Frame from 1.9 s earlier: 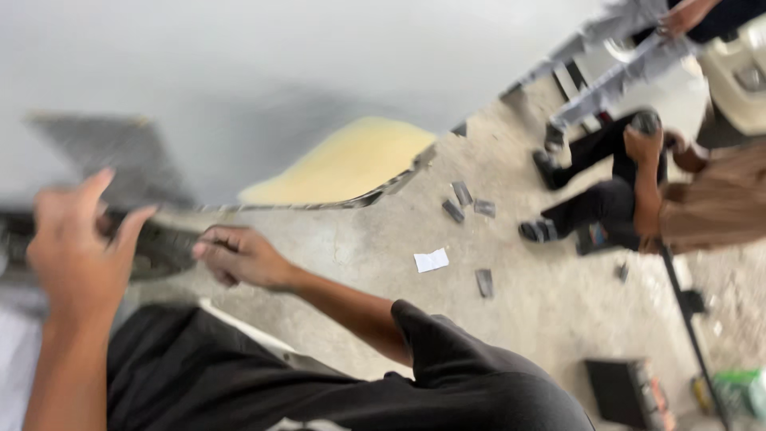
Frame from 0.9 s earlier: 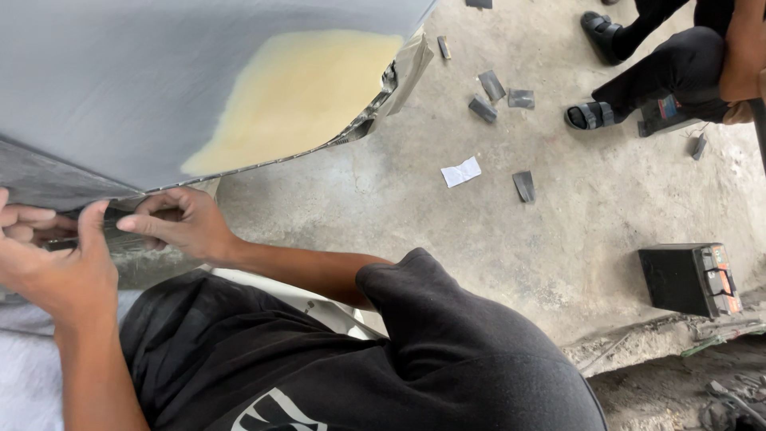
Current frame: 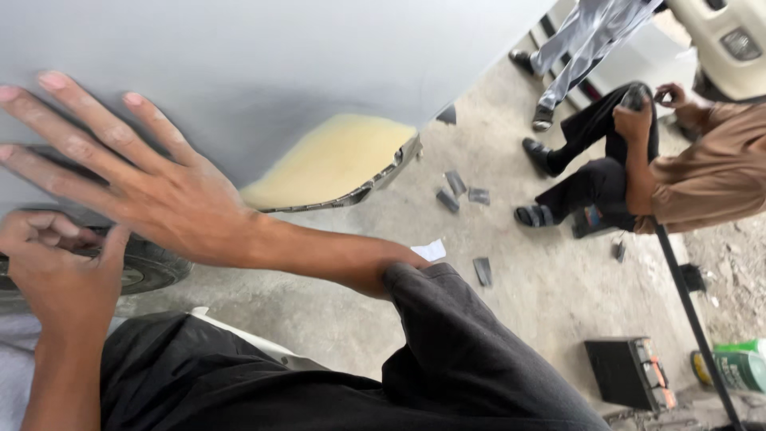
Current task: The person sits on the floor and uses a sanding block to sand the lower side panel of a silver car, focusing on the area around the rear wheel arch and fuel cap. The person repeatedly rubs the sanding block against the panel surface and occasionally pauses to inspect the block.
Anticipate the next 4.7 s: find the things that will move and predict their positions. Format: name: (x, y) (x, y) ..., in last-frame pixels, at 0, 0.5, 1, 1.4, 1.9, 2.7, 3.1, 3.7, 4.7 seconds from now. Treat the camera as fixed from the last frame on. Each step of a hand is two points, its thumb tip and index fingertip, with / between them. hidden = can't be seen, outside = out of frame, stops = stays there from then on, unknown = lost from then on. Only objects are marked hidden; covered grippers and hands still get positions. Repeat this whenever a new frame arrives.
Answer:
dark gray flat sanding block: (60, 174) (131, 177) (140, 183) (186, 158) (179, 166) (118, 155) (151, 171) (247, 175) (223, 172)
left hand: (124, 231)/(66, 232) (167, 210)/(163, 226) (198, 178)/(198, 193) (210, 169)/(206, 195) (213, 156)/(211, 200) (144, 166)/(161, 215) (194, 161)/(198, 192) (201, 169)/(210, 190) (195, 155)/(217, 199)
right hand: (89, 190)/(9, 177) (153, 193)/(126, 170) (162, 160)/(145, 148) (137, 151)/(119, 151) (110, 181)/(90, 192) (95, 164)/(50, 164) (176, 156)/(159, 148) (272, 187)/(253, 171) (266, 195)/(237, 180)

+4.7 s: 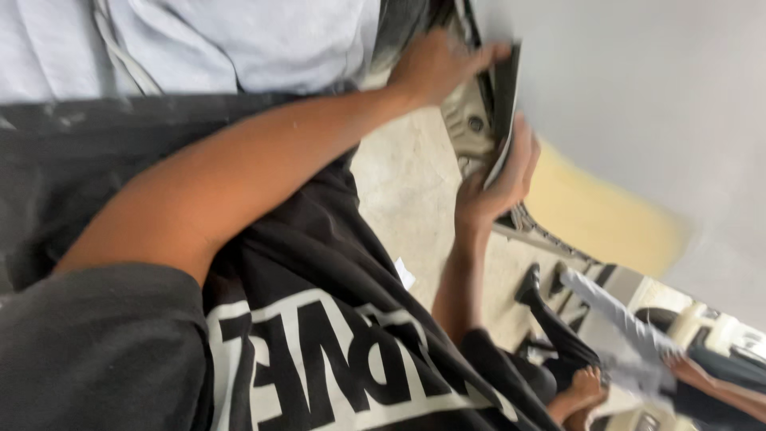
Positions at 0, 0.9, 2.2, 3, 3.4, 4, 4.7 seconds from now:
dark gray flat sanding block: (504, 105) (511, 136) (496, 101) (496, 123) (484, 95) (475, 97) (477, 53)
left hand: (505, 69)/(451, 97) (501, 81)/(439, 116) (473, 67)/(508, 41) (474, 53)/(504, 28) (457, 51)/(492, 22) (456, 45)/(490, 5) (475, 20)/(475, 24)
right hand: (507, 158)/(521, 131) (506, 163)/(527, 133) (492, 147)/(524, 125) (478, 142)/(505, 109) (474, 140)/(500, 113) (473, 131)/(491, 99) (487, 125)/(513, 96)

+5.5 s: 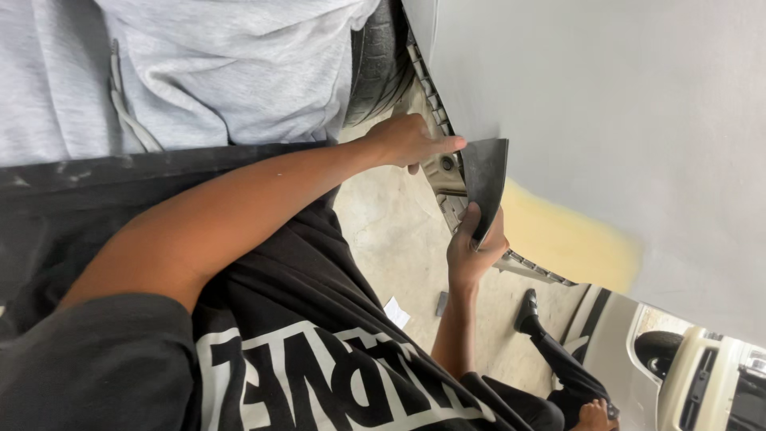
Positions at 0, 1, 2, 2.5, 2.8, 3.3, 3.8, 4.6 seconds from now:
dark gray flat sanding block: (485, 183) (467, 165) (482, 194) (478, 206) (465, 175) (476, 193) (474, 177) (462, 162)
left hand: (457, 146)/(408, 167) (456, 140)/(409, 154) (474, 143)/(459, 130) (474, 152)/(428, 161) (465, 136)/(415, 149) (471, 136)/(434, 137) (468, 135)/(422, 138) (461, 111)/(418, 105)
right hand: (476, 210)/(472, 209) (470, 199)/(477, 182) (480, 195)/(487, 171) (470, 205)/(483, 179) (471, 198)/(480, 174) (462, 193)/(473, 170) (461, 190)/(472, 169) (448, 181)/(461, 155)

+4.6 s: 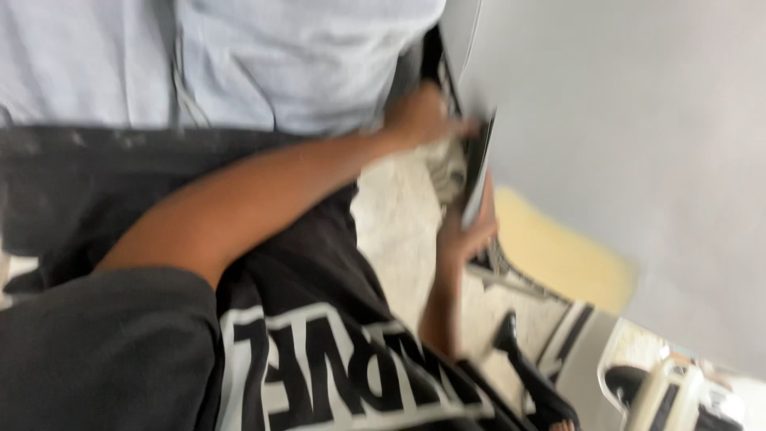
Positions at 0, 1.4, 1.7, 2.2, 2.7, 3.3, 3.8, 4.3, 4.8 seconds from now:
dark gray flat sanding block: (478, 165) (475, 145) (476, 103) (469, 165) (469, 135) (475, 113) (469, 71) (473, 110) (609, 244)
left hand: (481, 123)/(443, 114) (493, 62)/outside (482, 71)/(432, 30) (466, 116)/(422, 42) (464, 109)/(428, 66) (473, 73)/(455, 58) (464, 49)/(475, 69) (481, 76)/(474, 81) (480, 100)/(464, 83)
right hand: (466, 180)/(480, 158) (461, 143)/(480, 118) (467, 142)/(477, 124) (467, 168)/(479, 147) (461, 168)/(477, 143) (463, 132)/(482, 104) (458, 129)/(469, 99) (474, 143)/(481, 117) (572, 242)/(567, 240)

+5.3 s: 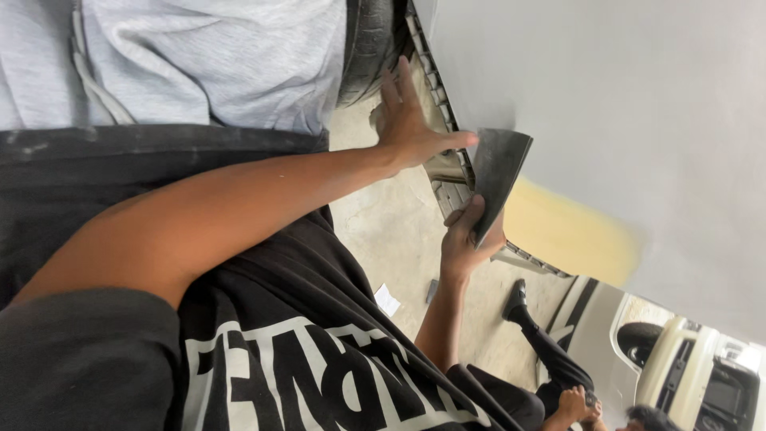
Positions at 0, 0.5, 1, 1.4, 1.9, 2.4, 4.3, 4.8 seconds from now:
dark gray flat sanding block: (498, 177) (481, 192) (468, 182) (460, 164) (459, 169) (478, 181) (450, 124) (464, 80)
left hand: (469, 136)/(395, 49) (440, 126)/(373, 73) (468, 151)/(410, 104) (461, 136)/(404, 104) (464, 129)/(411, 114) (474, 125)/(404, 80) (435, 48)/outside (442, 56)/outside
right hand: (498, 205)/(483, 212) (472, 214)/(457, 219) (463, 210)/(464, 193) (459, 196)/(460, 179) (455, 184)/(471, 161) (465, 176)/(481, 153) (429, 147)/(420, 135) (443, 146)/(428, 148)

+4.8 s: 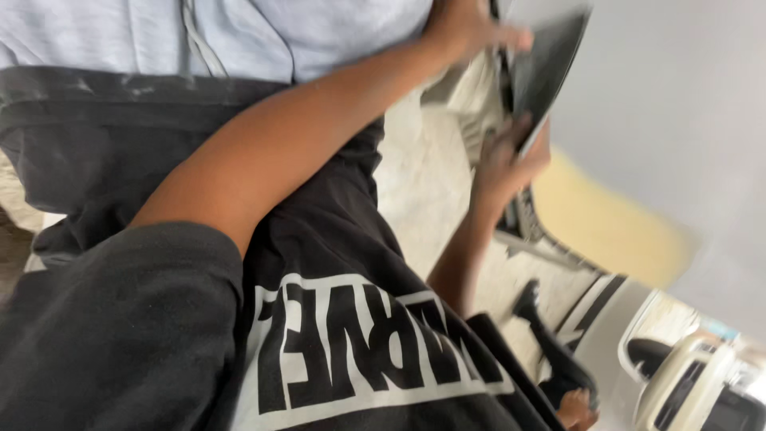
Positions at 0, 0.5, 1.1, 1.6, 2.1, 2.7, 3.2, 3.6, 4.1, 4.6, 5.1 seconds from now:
dark gray flat sanding block: (545, 74) (530, 80) (539, 102) (501, 95) (514, 135) (518, 99) (505, 140) (511, 138) (518, 104) (468, 74) (381, 84)
left hand: (524, 52)/outside (531, 55)/outside (523, 65)/outside (515, 64)/outside (526, 77)/(463, 1) (523, 56)/(493, 27) (519, 75)/(459, 5) (522, 84)/(474, 12) (516, 71)/(457, 8) (454, 1)/outside (424, 21)/(439, 10)
right hand: (524, 125)/(510, 126) (525, 137)/(523, 117) (511, 140)/(497, 139) (484, 149)/(504, 118) (488, 151)/(479, 139) (485, 143)/(462, 156) (482, 153)/(471, 148) (484, 159)/(467, 159) (483, 151)/(463, 162) (439, 122)/(409, 127) (358, 65)/(315, 65)

